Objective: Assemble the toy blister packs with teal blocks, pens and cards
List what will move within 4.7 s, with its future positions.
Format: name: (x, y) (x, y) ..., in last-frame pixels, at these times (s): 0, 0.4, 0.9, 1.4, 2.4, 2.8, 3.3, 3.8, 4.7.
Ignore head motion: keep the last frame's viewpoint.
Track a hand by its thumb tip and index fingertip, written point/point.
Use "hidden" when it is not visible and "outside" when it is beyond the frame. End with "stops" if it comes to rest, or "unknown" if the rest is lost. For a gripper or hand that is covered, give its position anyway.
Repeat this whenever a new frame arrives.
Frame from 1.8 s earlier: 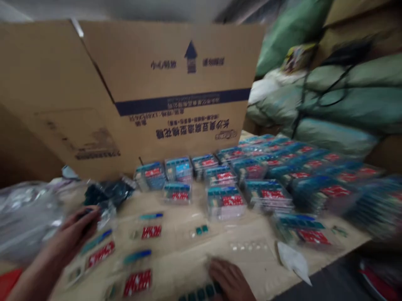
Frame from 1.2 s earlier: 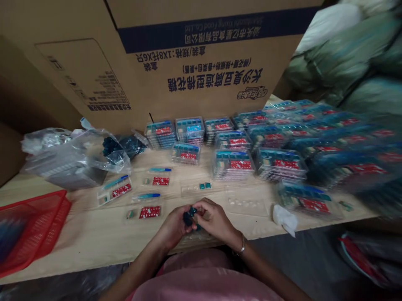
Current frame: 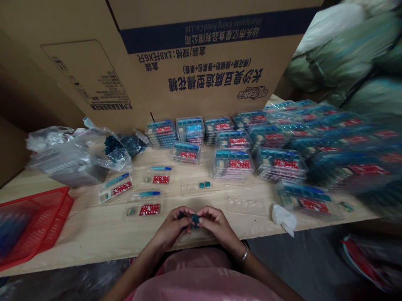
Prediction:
handful of teal blocks: (183, 217) (179, 208) (175, 200) hidden hidden hidden (180, 214) (180, 205) (179, 195)
small teal block: (195, 219) (195, 209) hidden hidden (195, 183) stops
left hand: (197, 219)/(194, 216) (192, 208)/(189, 205) (174, 183)/(183, 190) (186, 192)/(187, 193) (190, 203)/(185, 203) (195, 214)/(187, 210) (191, 202)/(189, 209) (187, 192)/(187, 199) (175, 180)/(184, 183)
right hand: (197, 219)/(197, 216) (196, 207)/(199, 208) (194, 188)/(193, 192) (189, 195)/(186, 195) (194, 203)/(191, 204) (195, 210)/(193, 210) (192, 208)/(189, 206) (190, 197)/(188, 196) (183, 200)/(179, 198)

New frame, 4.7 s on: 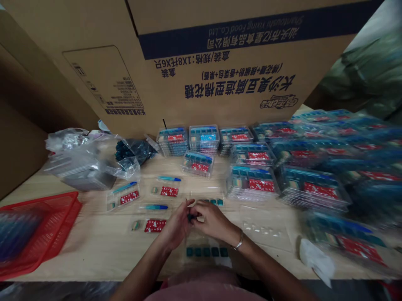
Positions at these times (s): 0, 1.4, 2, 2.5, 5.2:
small teal block: hidden (195, 228) (196, 231) (197, 229) (191, 198)
left hand: (187, 199)/(196, 201) (200, 230)/(197, 223) (197, 232)/(197, 225) (200, 229)/(194, 228) unknown
right hand: (194, 221)/(190, 220) (197, 226)/(197, 227) (198, 229)/(198, 230) (198, 231)/(199, 229) (202, 236)/(200, 212)

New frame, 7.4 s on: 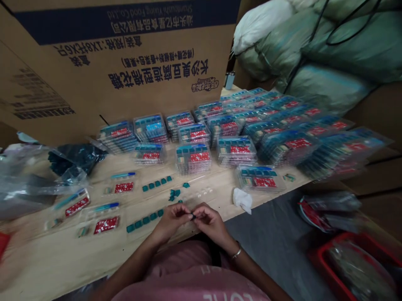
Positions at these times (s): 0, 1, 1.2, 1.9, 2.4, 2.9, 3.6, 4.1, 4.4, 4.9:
small teal block: (193, 217) (211, 191) stops
small teal block: (186, 185) (186, 185) (186, 185) (187, 188) (197, 213) (200, 204) (203, 193) stops
small teal block: hidden hidden hidden hidden hidden hidden hidden (179, 211) (183, 214) (191, 221)
left hand: (196, 216)/(191, 216) (196, 218)/(199, 214) (192, 218)/(196, 215) (183, 188)/(189, 190) (196, 210)/(195, 211) (187, 215)/(190, 221) (171, 209)/(174, 211) (176, 216)/(180, 211) (183, 216)/(182, 210) (183, 225)/(186, 222)
right hand: (194, 220)/(194, 217) (213, 194)/(208, 194) (210, 190)/(206, 190) (212, 193)/(206, 190) (198, 212)/(198, 211) (202, 196)/(203, 201) (183, 207)/(181, 207) (181, 216)/(179, 211) (184, 212)/(182, 212) (197, 222)/(192, 223)

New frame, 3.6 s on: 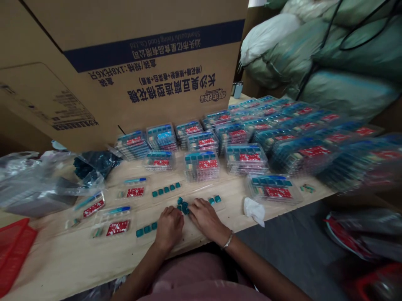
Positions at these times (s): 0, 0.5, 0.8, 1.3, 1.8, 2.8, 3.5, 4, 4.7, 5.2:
small teal block: hidden (187, 216) (191, 220) (199, 228) (201, 228) (198, 232) (204, 203) stops
left hand: (180, 214)/(182, 217) (184, 223)/(188, 217) (191, 222)/(190, 217) (191, 231)/(194, 229) (196, 232)/(200, 229) (194, 232)/(197, 233) (179, 211)/(179, 212) (176, 210)/(179, 212) (176, 217)/(181, 216) (194, 224)/(194, 220)
right hand: (191, 213)/(189, 213) (189, 222)/(187, 217) (192, 218)/(190, 218) (206, 230)/(200, 231) (204, 230)/(199, 229) (199, 235)/(202, 232) (207, 205)/(206, 208) (196, 213)/(193, 212) (193, 225)/(190, 226) (199, 221)/(196, 217)

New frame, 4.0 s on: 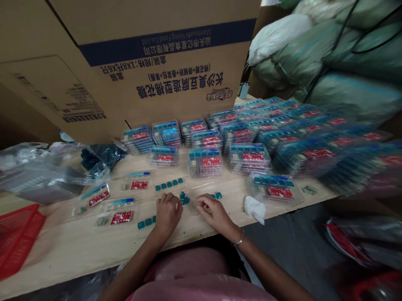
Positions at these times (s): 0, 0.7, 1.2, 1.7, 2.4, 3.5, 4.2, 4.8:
small teal block: hidden hidden (195, 213) hidden hidden (203, 208) stops
small teal block: hidden hidden hidden hidden hidden (191, 227) (193, 226) (192, 206)
left hand: (178, 204)/(180, 206) (177, 211)/(182, 210) (195, 217)/(195, 214) (191, 218)/(195, 222) (183, 205)/(184, 201) (196, 234)/(190, 227) (192, 224)/(189, 223) (166, 227)/(169, 225)
right hand: (198, 207)/(195, 206) (194, 219)/(191, 220) (200, 215)/(197, 212) (197, 205)/(198, 208) (194, 205)/(191, 206) (192, 230)/(195, 233) (193, 227)/(198, 225) (193, 207)/(192, 210)

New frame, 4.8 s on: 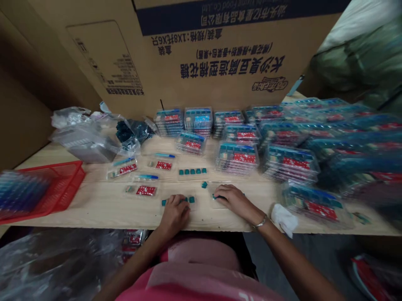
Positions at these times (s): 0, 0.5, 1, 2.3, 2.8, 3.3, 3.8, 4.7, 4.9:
clear blister tray with teal blocks: (178, 201) (178, 201) (178, 201) (186, 222) (187, 225) (181, 218) (144, 216) (108, 201) (101, 197)
blister pack with pen and red card: (143, 186) (143, 186) (143, 186) (143, 186) (143, 186) (143, 186) (143, 186) (111, 206) (103, 200)
blister pack with pen and red card: (161, 162) (161, 162) (161, 162) (161, 162) (161, 162) (161, 162) (161, 162) (161, 163) (156, 180)
small teal block: (215, 196) hidden hidden (218, 204) stops
left hand: (186, 208)/(189, 208) (209, 213)/(211, 209) (209, 214)/(211, 211) (141, 207)/(142, 200) (134, 207)/(134, 204) (132, 215)/(139, 208) (135, 216)/(139, 207) (110, 211)/(109, 203) (111, 206)/(111, 196)
right hand: (216, 198)/(214, 201) (212, 198)/(210, 200) (207, 199)/(210, 204) (200, 231)/(191, 226) (207, 232)/(195, 228) (203, 223)/(188, 221) (163, 212)/(156, 201) (158, 185)/(156, 179) (157, 201)/(155, 197)

